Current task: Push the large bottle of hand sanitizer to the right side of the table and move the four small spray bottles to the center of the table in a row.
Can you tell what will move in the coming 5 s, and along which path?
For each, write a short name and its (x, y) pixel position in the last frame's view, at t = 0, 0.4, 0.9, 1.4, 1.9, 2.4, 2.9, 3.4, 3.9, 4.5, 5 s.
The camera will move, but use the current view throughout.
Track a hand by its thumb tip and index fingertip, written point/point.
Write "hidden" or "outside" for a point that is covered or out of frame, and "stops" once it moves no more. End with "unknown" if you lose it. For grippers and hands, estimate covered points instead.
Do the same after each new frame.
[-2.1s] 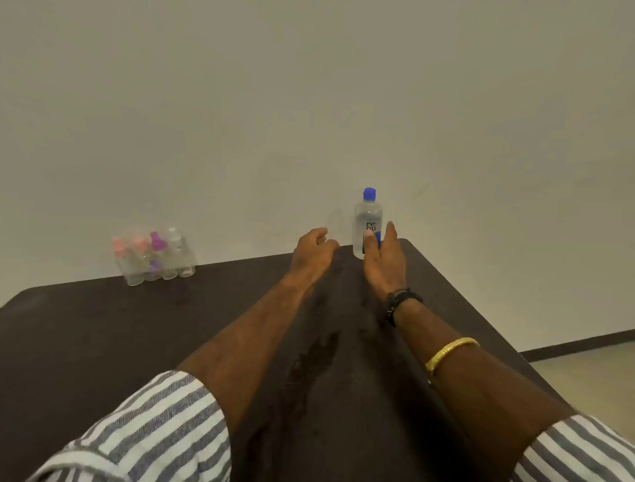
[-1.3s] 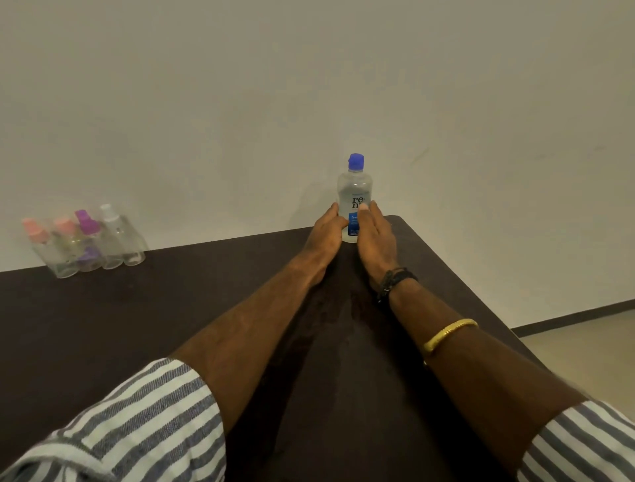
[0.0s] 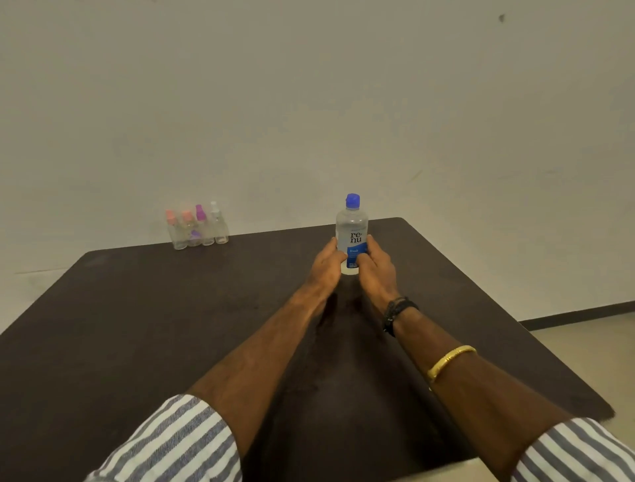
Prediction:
large clear sanitizer bottle with blue label: (352, 238) (344, 251) (344, 255) (350, 257) stops
blue bottle cap: (353, 201) (344, 214) (345, 217) stops
left hand: (345, 254)/(352, 240) (339, 271)/(345, 257) (337, 278)/(342, 260) (324, 264)/(313, 240) (287, 260)/(264, 219) (235, 272)/(202, 227) (199, 271)/(159, 230) (180, 250)/(137, 227) (189, 243)/(148, 233) (197, 239)/(183, 229) (194, 239)/(187, 234)
right hand: (361, 256)/(356, 238) (353, 271)/(349, 250) (355, 273)/(353, 253) (349, 265)/(356, 238) (304, 251)/(321, 209) (251, 262)/(262, 215) (213, 262)/(220, 215) (203, 248)/(214, 216) (212, 238)/(234, 217) (205, 238)/(214, 223) (206, 242)/(212, 229)

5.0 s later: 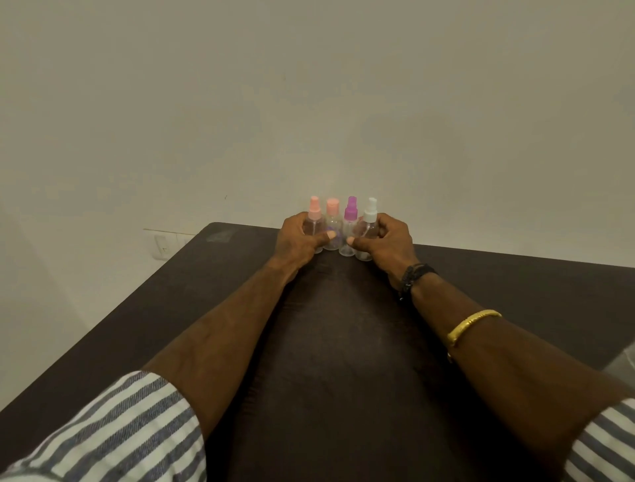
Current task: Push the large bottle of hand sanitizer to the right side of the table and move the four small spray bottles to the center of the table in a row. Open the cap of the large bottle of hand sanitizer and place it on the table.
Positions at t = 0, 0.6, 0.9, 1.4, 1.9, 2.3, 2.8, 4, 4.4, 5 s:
small spray bottle with pink nozzle: (315, 224) (315, 236) (312, 262) (316, 324) (310, 340) (305, 345) (305, 356) stops
small bottle with pink cap and purple print: (333, 224) (339, 236) (339, 262) (346, 323) (346, 336) stops
small spray bottle with purple nozzle: (349, 226) (366, 238) (380, 264) (394, 328) stops
small clear spray bottle for white nozzle: (367, 237) (387, 253) (406, 279) (424, 347) (424, 356) (433, 353) (439, 362) stops
white spray nozzle with tube: (371, 210) (394, 221) (413, 244) (430, 306) (432, 312) (439, 310) (451, 321) stops
left hand: (334, 234)/(323, 224) (340, 246)/(323, 233) (341, 275)/(323, 255) (346, 338)/(326, 310) (343, 358)/(320, 323) (341, 365)/(306, 321) (353, 336)/(284, 270) outside/(593, 291) outside outside
right hand: (349, 242)/(360, 226) (363, 256)/(377, 239) (378, 283)/(393, 261) (394, 347)/(411, 318) (395, 364)/(414, 325) (406, 366)/(425, 326) (423, 355)/(470, 290) (627, 344)/outside outside outside

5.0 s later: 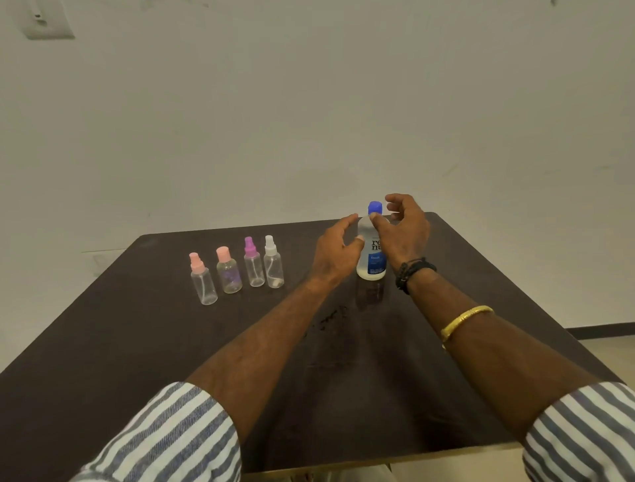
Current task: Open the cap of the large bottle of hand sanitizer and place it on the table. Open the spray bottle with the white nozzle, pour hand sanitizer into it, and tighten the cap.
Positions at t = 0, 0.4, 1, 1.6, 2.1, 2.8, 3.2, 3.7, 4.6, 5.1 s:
blue bottle cap: (375, 208) (375, 205) (397, 216) (402, 274) (401, 281) stops
small clear spray bottle for white nozzle: (273, 269) (273, 269) (273, 269) (273, 269) (273, 269) (273, 269) (273, 269) (272, 267) (318, 269) (331, 279)
white spray nozzle with tube: (270, 245) (270, 245) (270, 245) (270, 245) (270, 245) (270, 245) (270, 245) (271, 245) (320, 243) (336, 250)
left hand: (358, 237)/(353, 214) (363, 244)/(357, 217) (361, 246)/(356, 220) (365, 272)/(358, 245) (365, 276)/(357, 251) (306, 271)/(303, 255) (271, 276)/(268, 262) (269, 277)/(259, 260) (325, 270)/(310, 259) (341, 286)/(324, 265)
right hand: (373, 212)/(387, 199) (373, 209)/(384, 197) (393, 220)/(399, 207) (398, 276)/(397, 266) (395, 284)/(395, 271) (334, 266)/(338, 257) (297, 269)/(301, 258) (280, 268)/(282, 255) (321, 268)/(328, 255) (323, 255)/(335, 246)

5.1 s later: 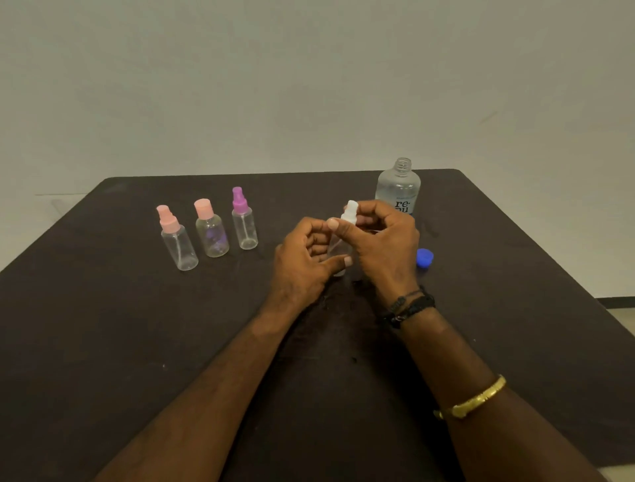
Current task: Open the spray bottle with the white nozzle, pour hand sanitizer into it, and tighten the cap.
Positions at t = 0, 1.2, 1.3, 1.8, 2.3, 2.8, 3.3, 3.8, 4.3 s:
small clear spray bottle for white nozzle: (339, 248) (331, 249) (331, 248) (330, 248) (325, 243) (300, 228) (317, 231) (330, 241) (336, 244)
white spray nozzle with tube: (349, 213) (349, 216) (347, 214) (350, 217) (368, 198) (385, 203) (360, 253) (352, 256) (358, 271)
left hand: (352, 258)/(332, 230) (341, 259)/(328, 230) (340, 258)/(329, 229) (339, 258)/(333, 229) (330, 255)/(328, 227) (309, 237)/(297, 213) (326, 239)/(310, 214) (338, 251)/(323, 224) (343, 255)/(329, 228)
right hand: (333, 219)/(349, 207) (334, 223)/(352, 199) (339, 222)/(355, 192) (336, 225)/(354, 195) (364, 208)/(374, 173) (377, 202)/(385, 188) (355, 251)/(364, 246) (350, 253)/(362, 243) (390, 209)/(424, 186)

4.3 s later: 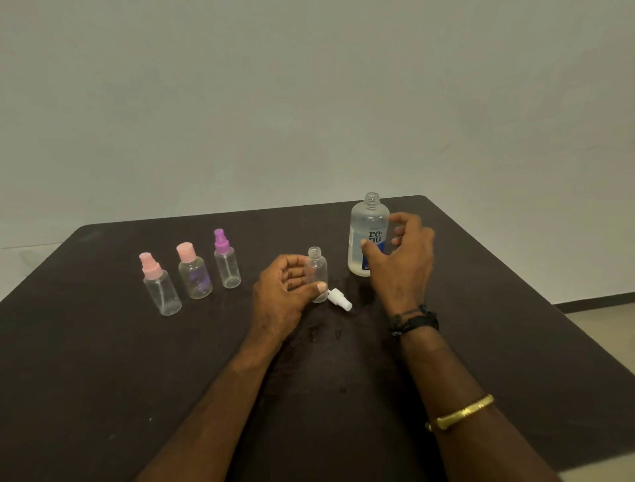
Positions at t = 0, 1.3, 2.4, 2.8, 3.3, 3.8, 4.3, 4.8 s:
large clear sanitizer bottle with blue label: (368, 238) (358, 237) (352, 243) stops
right hand: (364, 240)/(393, 218) (353, 254)/(365, 210) (367, 249)/(353, 212) (368, 245)/(357, 211) stops

